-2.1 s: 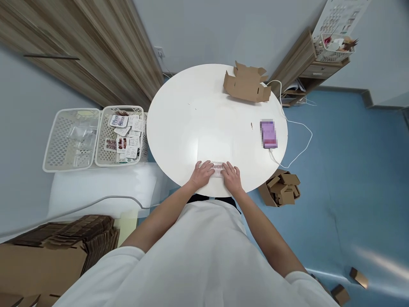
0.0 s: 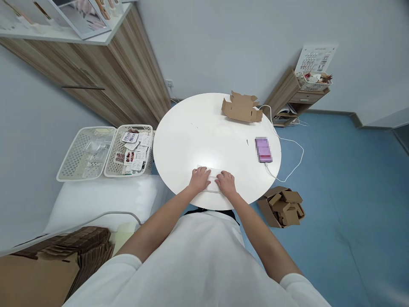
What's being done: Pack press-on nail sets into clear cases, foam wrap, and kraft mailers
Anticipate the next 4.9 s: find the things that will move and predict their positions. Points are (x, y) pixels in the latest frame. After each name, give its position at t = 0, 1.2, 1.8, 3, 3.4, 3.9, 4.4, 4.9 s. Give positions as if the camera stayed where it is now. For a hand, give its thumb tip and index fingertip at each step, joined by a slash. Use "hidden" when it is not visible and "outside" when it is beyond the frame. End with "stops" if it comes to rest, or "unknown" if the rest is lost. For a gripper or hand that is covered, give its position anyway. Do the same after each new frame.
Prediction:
left hand: (210, 182)/(211, 174) (213, 196)/(216, 181) (202, 193)/(197, 180) (214, 197)/(218, 190) (209, 189)/(213, 179) (207, 190)/(214, 179) (209, 184)/(207, 184) (208, 180)/(205, 176)
right hand: (217, 180)/(216, 178) (217, 182)/(216, 182) (216, 190)/(215, 179) (216, 180)/(215, 176) (216, 181)/(215, 179) (214, 190)/(211, 180) (213, 182)/(215, 184) (219, 175)/(222, 169)

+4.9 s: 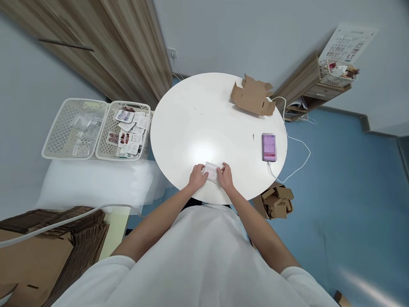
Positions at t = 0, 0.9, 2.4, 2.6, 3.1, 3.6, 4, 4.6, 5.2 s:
white foam wrap sheet: (213, 171) (211, 171) (164, 137) stops
kraft cardboard mailer box: (31, 266) (31, 266) (31, 266) (31, 266) (31, 266) (31, 266) (31, 266) (8, 275) (20, 265)
left hand: (207, 173)/(205, 168) (205, 175)/(203, 172) (166, 155)/(157, 143) (166, 159)/(156, 147) (172, 187)/(171, 181) (152, 212)/(151, 206) (110, 248)/(111, 241) (58, 277)/(54, 270) (51, 282)/(44, 276)
right hand: (219, 170)/(223, 163) (217, 181)/(217, 173) (170, 156)/(178, 142) (174, 164)/(181, 150) (195, 186)/(194, 177) (174, 198)/(172, 194) (140, 223)/(140, 217) (70, 260)/(56, 252) (45, 248)/(43, 242)

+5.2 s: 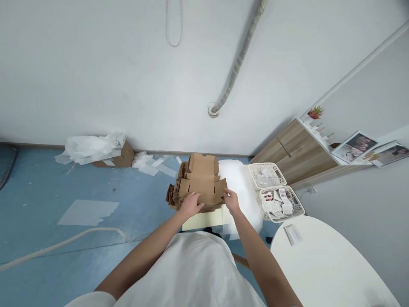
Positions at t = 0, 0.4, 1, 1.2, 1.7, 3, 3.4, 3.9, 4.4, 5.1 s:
kraft cardboard mailer box: (203, 180) (205, 178) (206, 177) (207, 178) (218, 196) outside outside outside outside outside
left hand: (203, 204)/(201, 196) (201, 200)/(202, 202) (203, 199)/(206, 199) (204, 205)/(207, 205) (205, 221)/(212, 223) (291, 293)/(280, 276) outside/(291, 299) outside/(297, 299) outside/(297, 303) outside
right hand: (222, 194)/(221, 189) (228, 194)/(229, 187) (221, 207)/(222, 196) (244, 194)/(240, 187) (234, 188)/(232, 190) outside outside outside outside outside

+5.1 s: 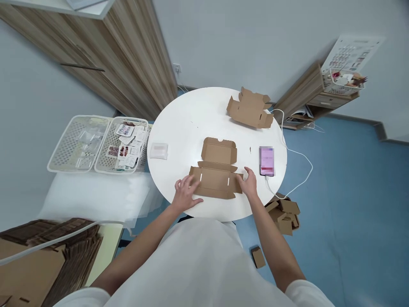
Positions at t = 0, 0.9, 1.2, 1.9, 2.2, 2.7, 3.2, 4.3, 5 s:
kraft cardboard mailer box: (217, 171) (215, 173) (215, 172) (208, 176) (205, 177) (202, 176) (203, 178) (202, 178) (205, 178)
left hand: (202, 198)/(200, 183) (206, 193)/(212, 172) (203, 195)/(206, 173) (187, 189)/(188, 179) (191, 191)/(191, 183) (185, 187)/(185, 181) (188, 188)/(185, 175) (191, 202)/(192, 175) (188, 195)/(190, 182)
right hand: (239, 176)/(245, 168) (232, 173)/(235, 165) (221, 196)/(220, 175) (215, 199)/(215, 179) (210, 200)/(210, 180) (203, 204)/(206, 178) (204, 207)/(208, 181) (210, 198)/(216, 189) (219, 197)/(219, 193)

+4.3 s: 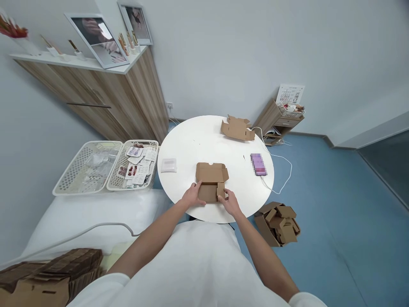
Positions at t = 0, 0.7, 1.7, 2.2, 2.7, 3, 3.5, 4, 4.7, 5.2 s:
white foam wrap sheet: (169, 165) (169, 165) (169, 165) (169, 165) (168, 163) (167, 162) (178, 166) (222, 174) (234, 179) (235, 174)
kraft cardboard mailer box: (211, 182) (213, 182) (223, 174) stops
left hand: (205, 205)/(201, 181) (201, 199)/(200, 189) (210, 192)/(208, 183) (198, 194)/(192, 189) (172, 171)/(161, 165) (170, 169)/(163, 165) (175, 175)/(175, 173) (213, 183)/(212, 180) (218, 187)/(218, 183) (207, 162)/(208, 168)
right hand: (222, 196)/(224, 190) (227, 197)/(227, 194) (236, 192)/(235, 189) (242, 188)/(246, 183) (184, 169)/(186, 168) (172, 167)/(176, 165) (188, 172)/(190, 172) (227, 183)/(227, 182) (232, 187)/(229, 185) (244, 164)/(238, 169)

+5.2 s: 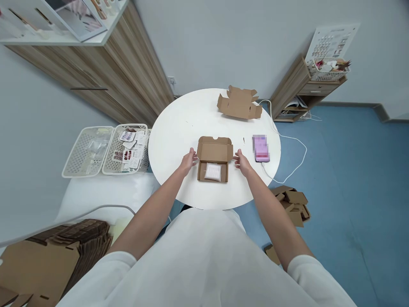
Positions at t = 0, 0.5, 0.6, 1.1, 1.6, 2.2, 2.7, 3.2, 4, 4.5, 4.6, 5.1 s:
kraft cardboard mailer box: (214, 159) (214, 156) (214, 156) (212, 168) stops
left hand: (192, 149)/(197, 154) (189, 148)/(201, 152) (188, 150)/(200, 153) (187, 156)/(199, 159) (200, 173)/(194, 165) (200, 174)/(196, 170) (200, 175)/(196, 166) (202, 170)/(199, 163) (200, 170)/(198, 161) (197, 168)/(198, 162) (198, 169)/(198, 163) (199, 172)/(200, 165)
right hand: (239, 150)/(233, 155) (231, 152)/(227, 149) (231, 156)/(226, 151) (234, 171)/(226, 159) (229, 173)/(228, 166) (227, 178)/(230, 169) (225, 178)/(229, 169) (229, 166)/(227, 162) (228, 167)/(226, 161) (229, 167)/(228, 163) stops

